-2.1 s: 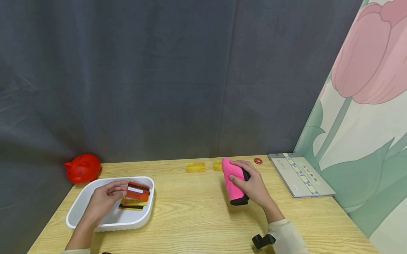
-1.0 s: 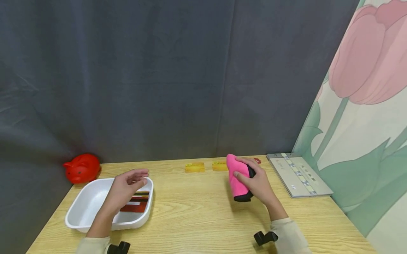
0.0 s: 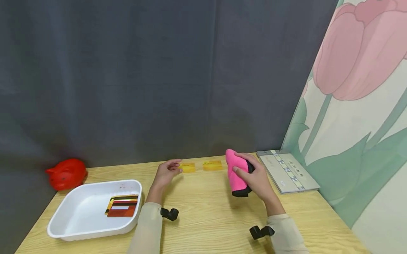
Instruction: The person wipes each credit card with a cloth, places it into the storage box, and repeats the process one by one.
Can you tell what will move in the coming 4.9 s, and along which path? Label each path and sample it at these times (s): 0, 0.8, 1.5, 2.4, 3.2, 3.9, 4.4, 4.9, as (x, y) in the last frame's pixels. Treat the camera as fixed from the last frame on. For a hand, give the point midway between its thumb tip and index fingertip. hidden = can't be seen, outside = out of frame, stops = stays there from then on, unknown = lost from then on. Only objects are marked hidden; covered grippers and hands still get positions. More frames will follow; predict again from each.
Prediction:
pink and black cloth: (238, 174) (238, 175) (238, 175) (236, 175) (231, 177) (226, 179) (216, 183) (209, 187)
yellow credit card: (188, 168) (185, 167) (186, 169) (190, 158) (176, 168) (178, 171) (184, 171) (187, 173)
left hand: (186, 166) (185, 167) (184, 170) (189, 156) (172, 166) (174, 169) (181, 172) (183, 173)
right hand: (239, 161) (239, 162) (239, 162) (237, 163) (232, 164) (227, 166) (216, 171) (209, 176)

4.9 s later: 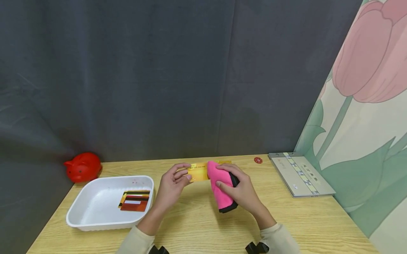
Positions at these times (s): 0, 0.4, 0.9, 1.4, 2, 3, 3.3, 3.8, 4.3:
pink and black cloth: (221, 187) (220, 187) (220, 188) (212, 195) (219, 189) (232, 180) stops
right hand: (221, 177) (219, 178) (219, 178) (210, 184) (218, 178) (232, 168) stops

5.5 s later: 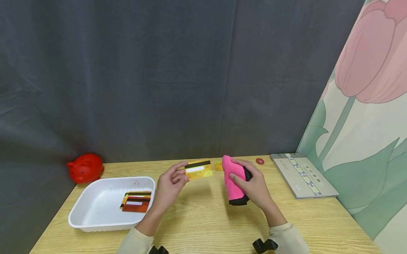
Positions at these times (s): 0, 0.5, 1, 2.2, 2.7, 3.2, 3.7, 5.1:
pink and black cloth: (235, 181) (231, 183) (225, 189) (215, 197) (224, 190) (236, 183) (237, 182) (239, 183)
yellow credit card: (198, 170) (201, 172) (203, 175) (198, 180) (205, 178) (199, 170) (193, 166) (136, 175)
left hand: (192, 171) (196, 173) (199, 175) (205, 178) (203, 178) (193, 171) (187, 167) (127, 176)
right hand: (235, 169) (231, 171) (225, 176) (211, 185) (223, 177) (235, 170) (236, 169) (238, 170)

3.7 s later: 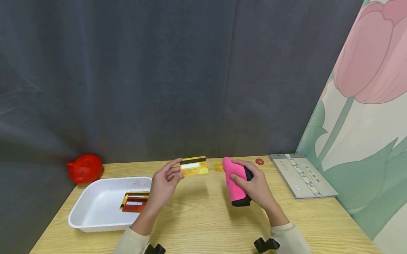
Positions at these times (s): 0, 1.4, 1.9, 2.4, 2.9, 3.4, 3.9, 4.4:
yellow credit card: (193, 167) (136, 175) (133, 182) (136, 191) (137, 193) (140, 195) stops
left hand: (187, 167) (127, 176) (124, 179) (128, 185) (132, 187) (134, 190) stops

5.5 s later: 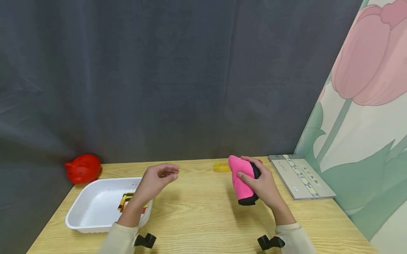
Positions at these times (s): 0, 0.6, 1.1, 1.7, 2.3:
pink and black cloth: (243, 181) (245, 179) (247, 178) (249, 177) (251, 177)
left hand: (183, 173) (214, 175) (220, 172) (220, 167) (221, 167)
right hand: (244, 166) (247, 165) (249, 165) (251, 164) (254, 163)

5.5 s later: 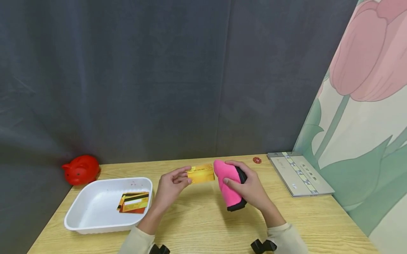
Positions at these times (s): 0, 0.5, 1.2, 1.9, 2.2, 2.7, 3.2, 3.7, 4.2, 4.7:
pink and black cloth: (230, 186) (224, 189) (217, 195) (219, 193) (224, 189) (230, 185) stops
yellow credit card: (201, 174) (202, 175) (199, 179) (201, 178) (202, 175) (198, 171) (196, 172) (196, 171) (194, 171) (191, 167)
left hand: (196, 174) (200, 175) (205, 177) (204, 177) (200, 174) (193, 171) (190, 172) (188, 171) (189, 172) (184, 166)
right hand: (229, 172) (223, 176) (214, 182) (218, 179) (223, 176) (229, 172) stops

